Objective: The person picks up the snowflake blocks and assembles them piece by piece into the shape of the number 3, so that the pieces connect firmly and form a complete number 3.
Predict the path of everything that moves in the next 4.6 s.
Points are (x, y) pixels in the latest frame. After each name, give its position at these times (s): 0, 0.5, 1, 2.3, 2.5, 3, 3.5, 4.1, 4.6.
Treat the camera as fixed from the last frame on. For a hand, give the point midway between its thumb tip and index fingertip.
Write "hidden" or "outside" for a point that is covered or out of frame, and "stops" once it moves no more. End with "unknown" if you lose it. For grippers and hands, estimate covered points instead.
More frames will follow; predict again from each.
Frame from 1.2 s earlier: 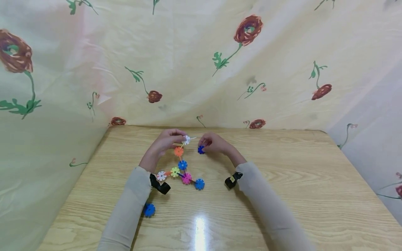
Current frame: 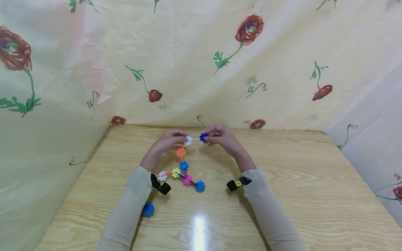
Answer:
multicolored snowflake block assembly: (176, 172) (177, 173) (177, 174) (178, 175) (179, 175) (178, 173) (178, 169) (183, 162) (190, 157)
dark blue snowflake block: (204, 137) (202, 138) (201, 138) (202, 140) (202, 140) (202, 139) (205, 138) (216, 140) (226, 143)
left hand: (195, 138) (195, 138) (197, 138) (200, 140) (200, 140) (200, 139) (198, 137) (179, 146) (167, 159)
right hand: (212, 136) (210, 137) (209, 137) (209, 137) (209, 137) (208, 136) (212, 136) (223, 138) (234, 141)

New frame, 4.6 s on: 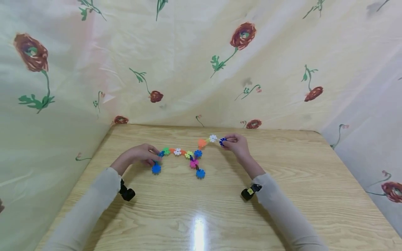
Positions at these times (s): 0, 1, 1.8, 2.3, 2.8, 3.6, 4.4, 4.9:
multicolored snowflake block assembly: (189, 155) (200, 150) (208, 149) (208, 150) (208, 152) (212, 155) (218, 159) (219, 157)
dark blue snowflake block: (223, 142) (234, 162) (234, 173) (238, 176) (235, 179) (223, 190) (219, 199) (209, 191)
left hand: (167, 156) (178, 147) (187, 141) (187, 138) (185, 142) (194, 143) (203, 141) (204, 141)
right hand: (230, 140) (242, 163) (244, 176) (251, 172) (242, 167) (236, 180) (237, 188) (232, 187)

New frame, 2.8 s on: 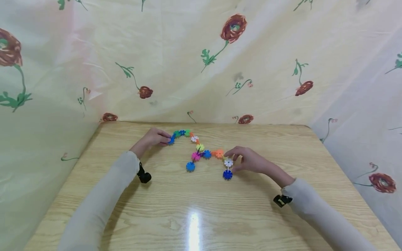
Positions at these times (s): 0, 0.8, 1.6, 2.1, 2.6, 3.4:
multicolored snowflake block assembly: (200, 149) (204, 151) (210, 156) (211, 154) (206, 156) (205, 157)
dark blue snowflake block: (227, 175) (216, 187) (212, 195) (201, 188) (199, 195) (200, 198)
left hand: (177, 139) (186, 140) (195, 138) (196, 138) (195, 134) (194, 133)
right hand: (234, 163) (229, 177) (229, 185) (224, 184) (220, 184) (220, 182)

